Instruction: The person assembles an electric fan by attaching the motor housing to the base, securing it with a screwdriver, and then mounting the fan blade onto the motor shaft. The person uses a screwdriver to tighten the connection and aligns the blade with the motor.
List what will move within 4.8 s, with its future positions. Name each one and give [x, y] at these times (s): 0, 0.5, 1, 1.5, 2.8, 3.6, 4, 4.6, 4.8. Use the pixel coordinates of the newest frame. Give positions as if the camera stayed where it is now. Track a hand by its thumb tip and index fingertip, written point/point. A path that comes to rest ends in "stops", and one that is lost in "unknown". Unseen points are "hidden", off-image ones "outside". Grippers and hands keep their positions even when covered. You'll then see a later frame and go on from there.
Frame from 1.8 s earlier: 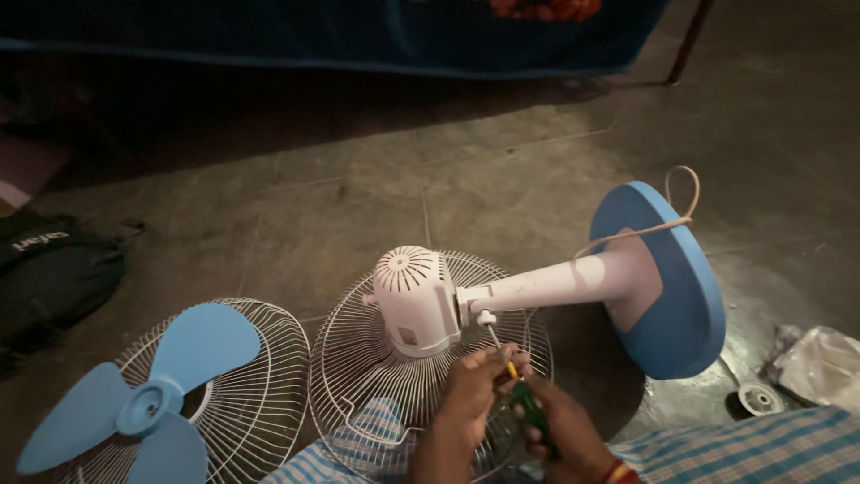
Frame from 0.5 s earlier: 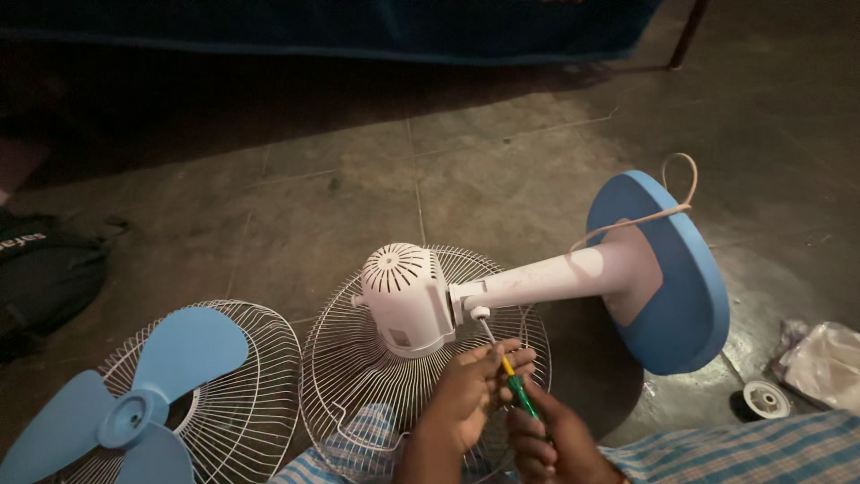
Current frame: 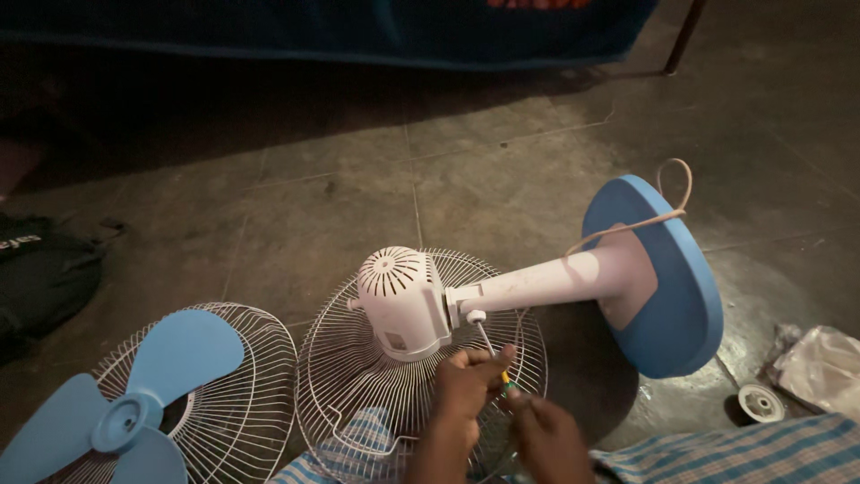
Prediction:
white table fan body with blue base and rear grille: [494, 294] [494, 294] [497, 297] [487, 306] [482, 311] [478, 317] [480, 321] [480, 305] [509, 308]
green and yellow screwdriver: [505, 378] [500, 380] [598, 361] [587, 369] [555, 350] [554, 371] [556, 374] [573, 350] [577, 339]
left hand: [507, 352]/[496, 364] [500, 348]/[497, 362] [444, 287]/[371, 247] [427, 323]/[364, 276] [406, 305]/[347, 269] [409, 303]/[344, 277] [335, 291]/[333, 298] [353, 289]/[353, 299] [375, 288]/[378, 300]
right hand: [516, 396]/[511, 406] [498, 409]/[507, 429] [563, 364]/[559, 399] [563, 358]/[575, 370] [540, 366]/[553, 366] [550, 385]/[562, 383] [553, 389]/[564, 394] [556, 364]/[553, 379] [558, 347]/[557, 355]

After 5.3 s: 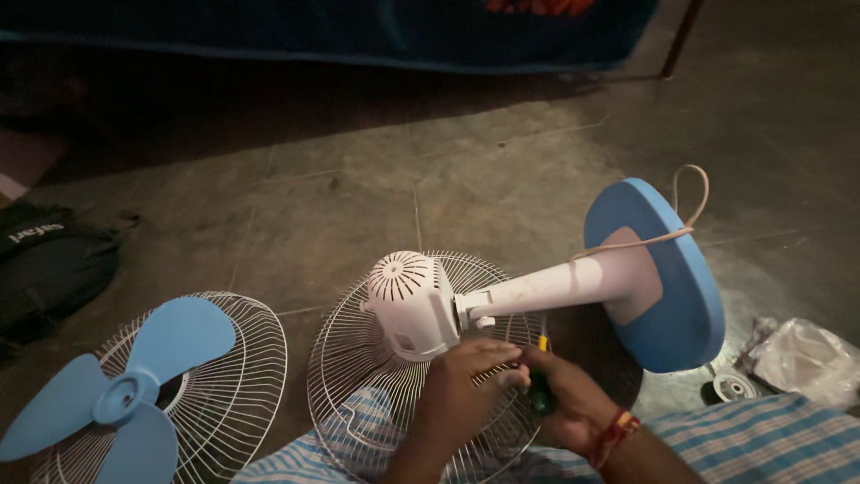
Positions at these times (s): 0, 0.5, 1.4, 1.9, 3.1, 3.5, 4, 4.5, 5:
white table fan body with blue base and rear grille: [503, 298] [503, 298] [500, 294] [501, 297] [488, 299] [487, 298] [485, 296] [482, 295] [489, 301]
green and yellow screwdriver: [543, 344] [537, 346] [532, 359] [553, 331] [549, 282] [550, 278] [548, 277] [540, 277] [539, 309]
left hand: [520, 375]/[516, 349] [502, 374]/[502, 360] [484, 301]/[490, 280] [467, 271]/[466, 271] [446, 296]/[441, 286] [459, 300]/[447, 296] [457, 304]/[460, 293] [460, 319]/[470, 274] [461, 324]/[476, 278]
right hand: [521, 350]/[518, 357] [514, 359]/[515, 368] [511, 357]/[514, 385] [524, 329]/[533, 341] [526, 295]/[541, 263] [525, 296]/[540, 265] [522, 291]/[537, 260] [519, 293]/[535, 261] [530, 318]/[531, 297]

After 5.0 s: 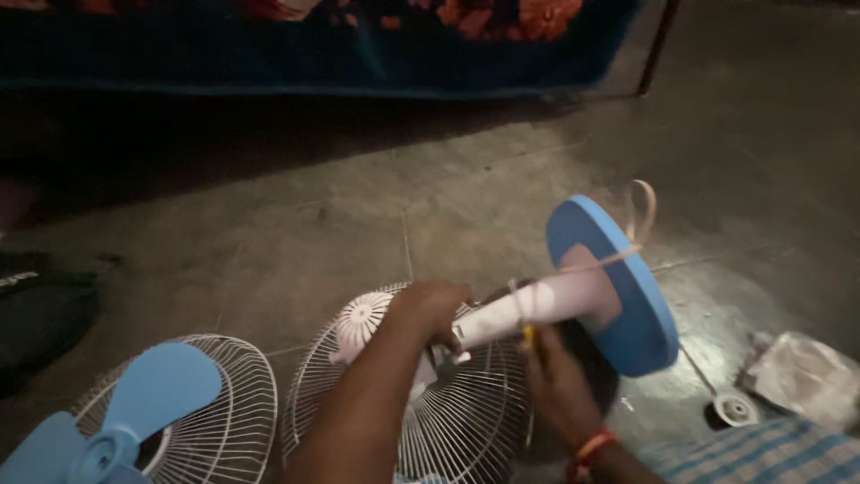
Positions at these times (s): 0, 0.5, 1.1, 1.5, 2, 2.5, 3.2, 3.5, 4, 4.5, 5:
green and yellow screwdriver: [528, 332] [492, 396] [491, 395] [483, 400] [489, 397] [484, 402] [495, 416] [483, 407] [498, 397] [488, 404] [496, 402]
left hand: [450, 351]/[464, 303] [455, 339]/[461, 300] [456, 341]/[463, 298] [454, 343]/[466, 298] [455, 343]/[459, 294] [456, 342]/[452, 280] [458, 341]/[456, 293] [460, 340]/[456, 296] [461, 342]/[457, 298] [457, 343]/[446, 314] [457, 345]/[442, 317]
right hand: [519, 343]/[520, 320] [495, 412]/[489, 395] [485, 405]/[486, 386] [479, 408]/[467, 408] [485, 397]/[488, 392] [478, 388]/[462, 394] [492, 422]/[486, 412] [494, 439]/[486, 398] [501, 419]/[506, 390] [504, 402]/[485, 406] [494, 418]/[504, 404]

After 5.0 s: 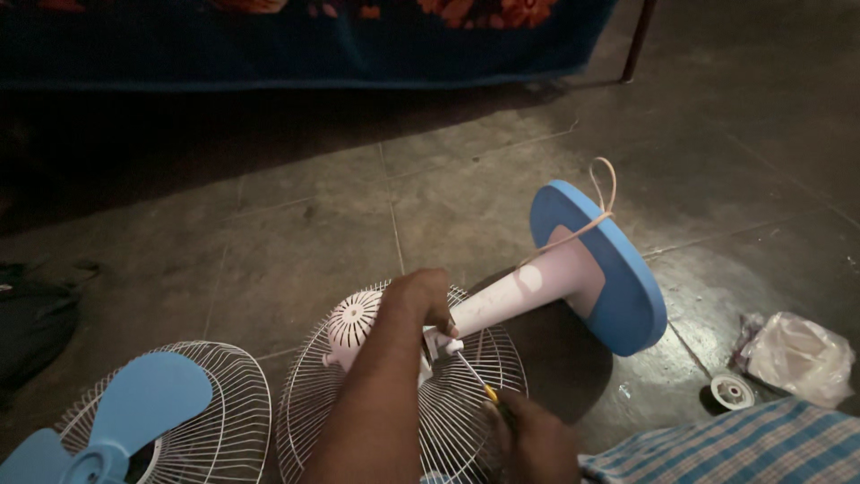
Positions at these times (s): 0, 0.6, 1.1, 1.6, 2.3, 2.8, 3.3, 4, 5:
right hand: [489, 410]/[499, 396] [489, 414]/[492, 385] [494, 398]/[478, 404] [487, 402]/[497, 383] [492, 395]/[478, 401] [495, 409]/[494, 383] [479, 401]/[480, 409] [485, 406]/[491, 393] [486, 402]/[490, 392]

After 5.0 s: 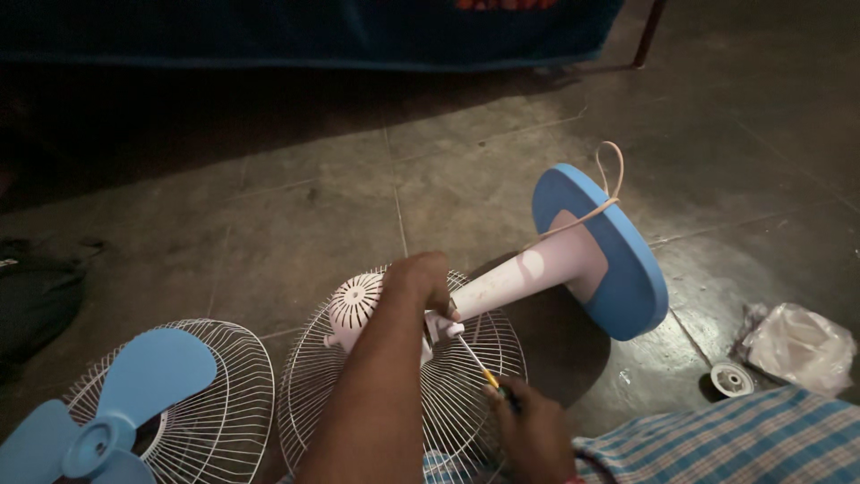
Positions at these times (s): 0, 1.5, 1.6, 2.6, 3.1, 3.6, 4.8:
green and yellow screwdriver: [492, 379] [467, 331] [488, 326] [506, 325] [505, 335] [497, 332] [497, 373]
right hand: [493, 391]/[498, 382] [461, 340]/[461, 325] [472, 333]/[463, 320] [454, 330]/[468, 337] [455, 339]/[464, 345] [454, 333]/[467, 346] [515, 407]/[506, 370]

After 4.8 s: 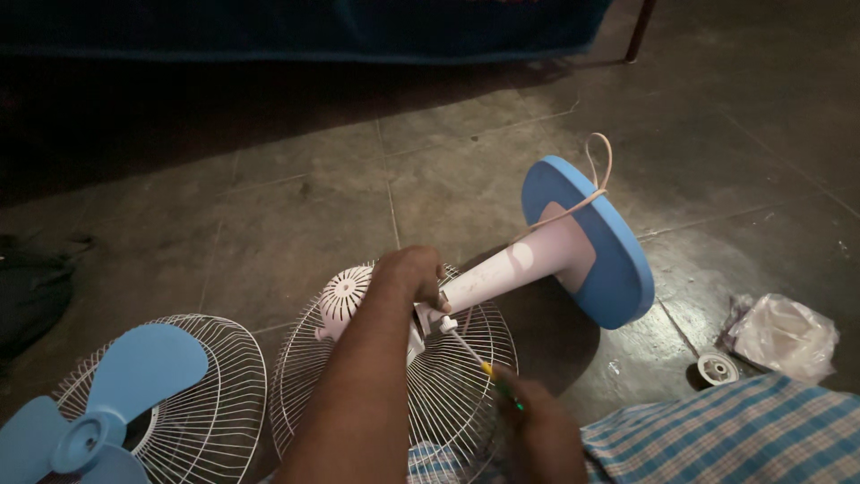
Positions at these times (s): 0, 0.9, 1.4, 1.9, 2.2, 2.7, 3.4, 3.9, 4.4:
green and yellow screwdriver: [488, 368] [488, 371] [495, 363] [489, 361] [489, 365] [474, 379] [491, 361] [495, 367] [483, 372]
right hand: [505, 401]/[497, 365] [497, 401]/[495, 368] [503, 381]/[505, 364] [505, 383]/[509, 360] [503, 378]/[507, 362] [480, 415]/[482, 376] [501, 389]/[495, 360] [500, 385]/[503, 368] [484, 394]/[490, 369]

